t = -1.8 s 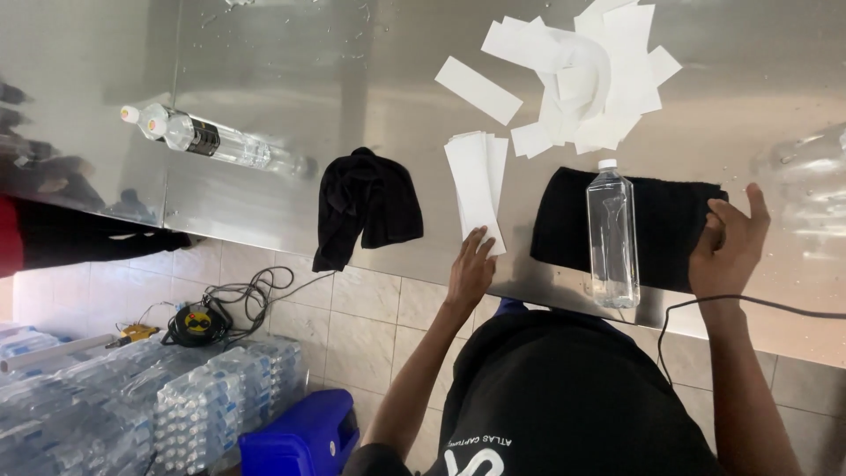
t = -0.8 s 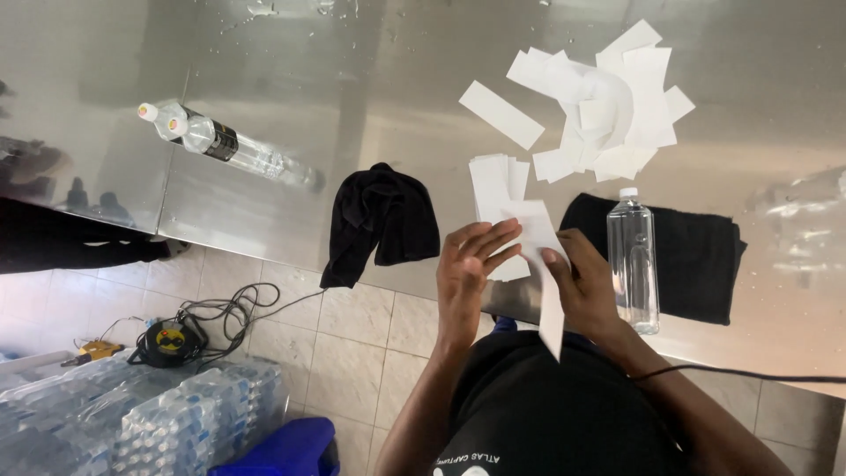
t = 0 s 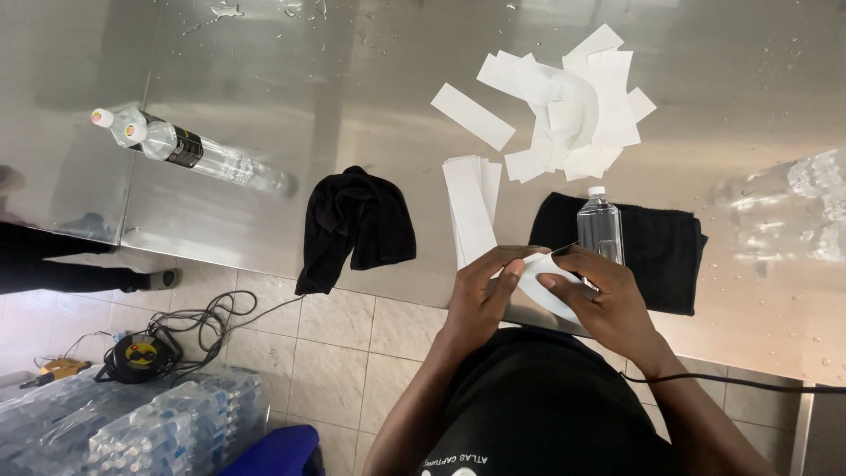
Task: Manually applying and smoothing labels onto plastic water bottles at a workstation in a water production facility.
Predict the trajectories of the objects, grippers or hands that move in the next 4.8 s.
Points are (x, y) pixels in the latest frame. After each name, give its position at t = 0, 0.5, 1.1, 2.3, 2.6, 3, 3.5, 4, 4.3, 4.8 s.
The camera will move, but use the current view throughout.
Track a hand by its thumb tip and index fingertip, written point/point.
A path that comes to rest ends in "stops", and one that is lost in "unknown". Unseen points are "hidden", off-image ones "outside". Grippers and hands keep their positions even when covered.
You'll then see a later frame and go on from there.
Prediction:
black bottle label with white back: (549, 280) (548, 288) (629, 259) (670, 233) (664, 218) (658, 219) (662, 226) (671, 233) (667, 238) (688, 237)
small white backing paper piece: hidden (504, 251) (567, 144) hidden hidden hidden hidden hidden hidden hidden
white backing paper strip: hidden hidden hidden (652, 238) (602, 210) (611, 215) (593, 211) (606, 211) (593, 214) (595, 224)
left hand: (522, 261)/(540, 250) (525, 241)/(533, 240) (594, 144)/(547, 132) (623, 241)/(625, 237) (565, 208)/(574, 213) (574, 216)/(582, 219) (620, 235)/(619, 208) (605, 220)/(637, 228) (591, 208)/(606, 221) (599, 248)/(621, 229)
right hand: (543, 279)/(546, 278) (560, 296)/(541, 262) (674, 246)/(675, 240) (661, 252)/(649, 256) (757, 232)/(739, 252) (662, 223)/(664, 209) (680, 222)/(657, 236) (672, 249)/(654, 252) (679, 255)/(655, 264) (694, 242)/(661, 248)

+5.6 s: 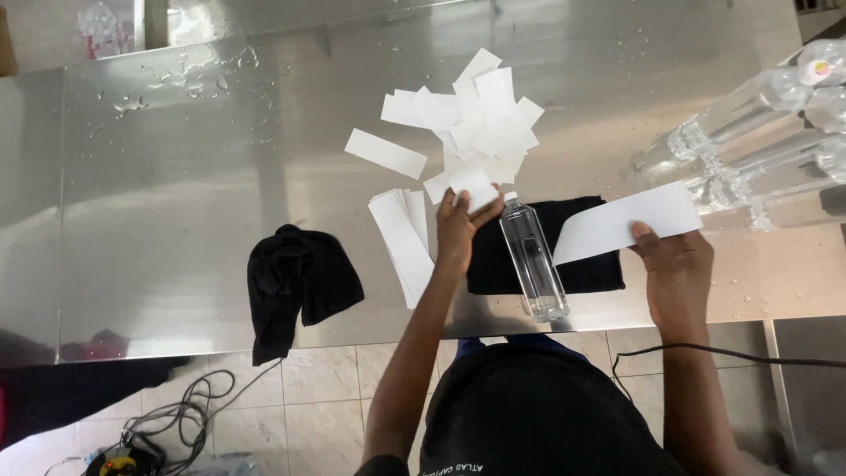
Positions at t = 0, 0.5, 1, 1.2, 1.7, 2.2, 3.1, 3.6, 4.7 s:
black bottle label with white back: (627, 222) (605, 210) (513, 214) (564, 261) (564, 220) (534, 239) (528, 227) stops
left hand: (467, 188)/(472, 180) (592, 266)/(578, 225) (524, 243)/(518, 221) (566, 286)/(537, 220) (566, 295)/(561, 289) (510, 241)/(507, 236) (509, 229)/(492, 233) stops
right hand: (636, 225)/(642, 211) (587, 239)/(600, 220) (581, 256)/(585, 243) (570, 241)/(563, 241) (581, 220)/(573, 216) (554, 220)/(557, 236) (540, 211)/(552, 215) (539, 212)/(551, 217) (540, 217)/(550, 223)

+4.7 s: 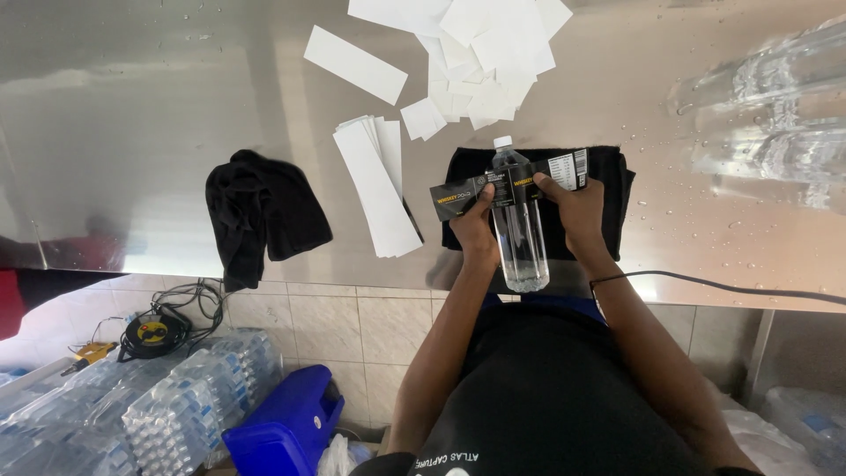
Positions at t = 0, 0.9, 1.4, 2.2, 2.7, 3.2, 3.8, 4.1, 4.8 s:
clear plastic water bottle: (518, 218) (533, 194) (533, 230) (538, 232) (548, 236) (547, 239) (493, 329) (435, 435) (261, 415)
black bottle label with white back: (513, 184) (548, 228) (546, 294) (531, 291) (548, 285) (537, 289) (447, 423) outside outside
left hand: (495, 183)/(475, 181) (520, 175)/(498, 166) (524, 254)/(495, 204) (543, 234)/(516, 182) (550, 240)/(526, 187) (512, 299)/(510, 266) (550, 365)/(476, 302) (526, 446)/(472, 398) (333, 388)/(289, 351)
right hand: (532, 175)/(544, 181) (550, 168)/(571, 150) (565, 220)/(622, 201) (587, 249)/(551, 194) (603, 185)/(522, 191) (542, 289)/(553, 180) (486, 250)/(492, 218) (483, 327)/(471, 288) (378, 346)/(332, 281)

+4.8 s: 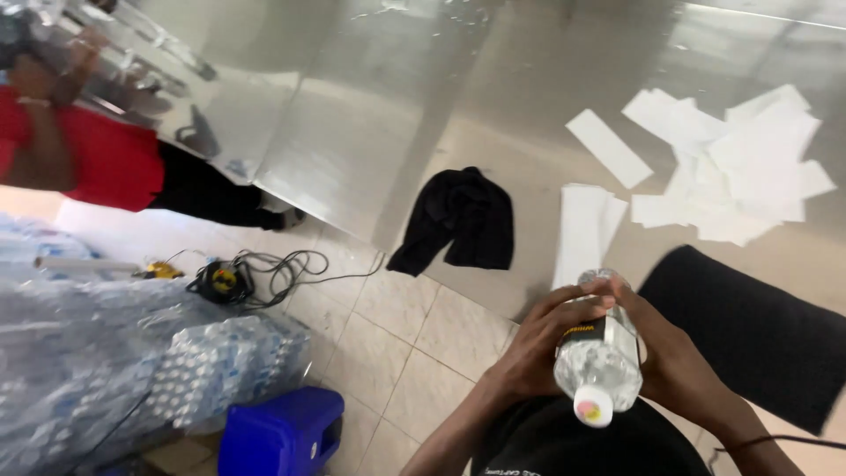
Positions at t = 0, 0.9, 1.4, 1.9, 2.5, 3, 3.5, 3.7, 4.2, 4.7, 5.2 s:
clear plastic water bottle: (598, 344) (453, 192) (402, 138) stops
black bottle label with white back: (592, 331) (450, 184) (400, 133) stops
clear plastic water bottle: outside outside outside outside (744, 322) (751, 318) stops
black bottle label with white back: hidden hidden hidden (593, 232) (593, 232) (588, 231) (591, 221) (600, 222) (723, 317) (749, 326) (744, 335)
left hand: (606, 368)/(597, 312) (433, 104)/(437, 86) (522, 220)/(504, 202) (594, 307)/(594, 274) (580, 287)/(581, 283) (581, 280)/(586, 277) (582, 268)/(585, 265) (590, 266)/(584, 257) (751, 329)/(727, 262) (758, 347)/(784, 321) (750, 335)/(763, 309)
right hand: (599, 366)/(610, 284) (779, 312)/(838, 289) outside unknown

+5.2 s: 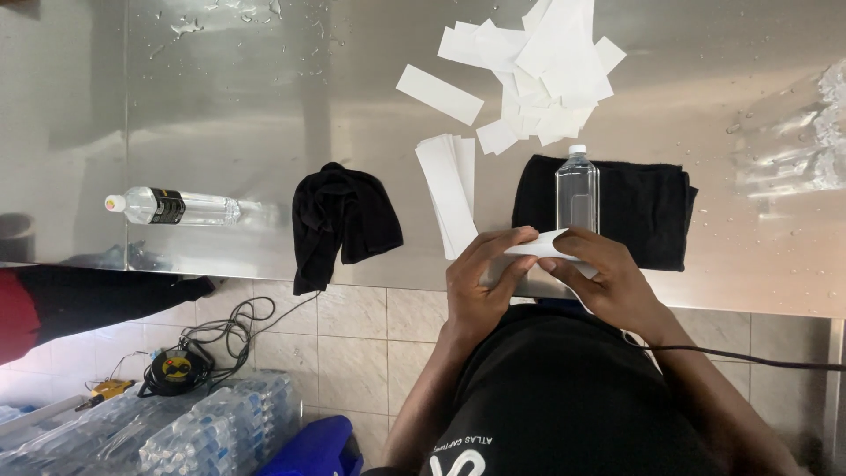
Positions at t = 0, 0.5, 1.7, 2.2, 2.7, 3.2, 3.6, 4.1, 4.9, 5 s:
black bottle label with white back: (549, 249) (568, 266) (685, 189) (654, 194) (660, 184) (664, 183) (656, 193) (667, 182) (683, 194) (709, 193)
white backing paper strip: hidden hidden hidden (655, 195) (611, 180) (616, 168) (570, 181) (605, 188) (579, 186) (568, 167)
left hand: (536, 256)/(533, 231) (559, 258)/(564, 239) (661, 197)/(673, 170) (649, 218)/(653, 206) (576, 193)/(576, 191) (550, 200)/(570, 172) (556, 179)/(574, 172) (607, 189)/(639, 196) (570, 173)/(590, 165) (562, 153)/(580, 145)
right hand: (544, 261)/(546, 265) (558, 268)/(557, 262) (726, 203)/(714, 205) (677, 216)/(667, 225) (755, 206)/(673, 171) (685, 200)/(671, 199) (698, 198)/(682, 206) (717, 189)/(689, 195) (740, 189)/(730, 206) (758, 192)/(755, 217)

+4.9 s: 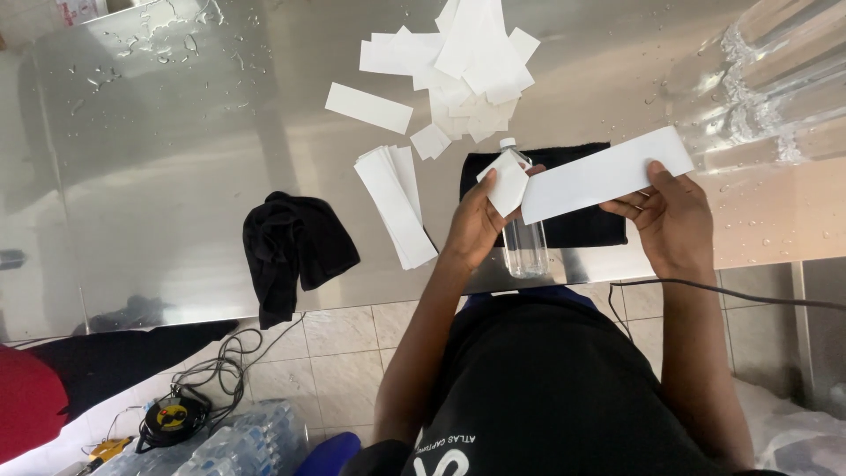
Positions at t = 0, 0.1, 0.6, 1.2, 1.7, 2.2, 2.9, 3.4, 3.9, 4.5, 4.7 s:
clear plastic water bottle: (521, 217) (521, 217) (521, 217) (521, 217) (521, 217) (521, 217) (521, 217) (521, 217) (521, 217) (519, 208) (526, 194)
black bottle label with white back: (604, 175) (626, 171) (722, 149) (510, 163) (547, 180) (536, 188) (521, 182) (519, 178) (519, 180) (516, 177) (525, 173)
white backing paper strip: (505, 182) (491, 165) hidden hidden hidden hidden hidden hidden hidden hidden hidden
left hand: (491, 172)/(514, 159) (480, 154)/(501, 141) (555, 165)/(543, 127) (514, 209)/(506, 167) (503, 220)/(470, 173) (504, 194)/(505, 203) (499, 180)/(476, 184) (497, 177)/(477, 184) (497, 179)/(478, 183) (503, 177)/(486, 185) (511, 164)/(488, 166)
right hand: (650, 164)/(644, 181) (666, 164)/(666, 189) (669, 170)/(719, 139) (581, 200)/(587, 173) (554, 193)/(560, 191) (556, 197)/(553, 200) (533, 172)/(547, 169) (532, 171)/(548, 164) (531, 173)/(547, 165) (527, 172)/(543, 171) (537, 159)/(549, 161)

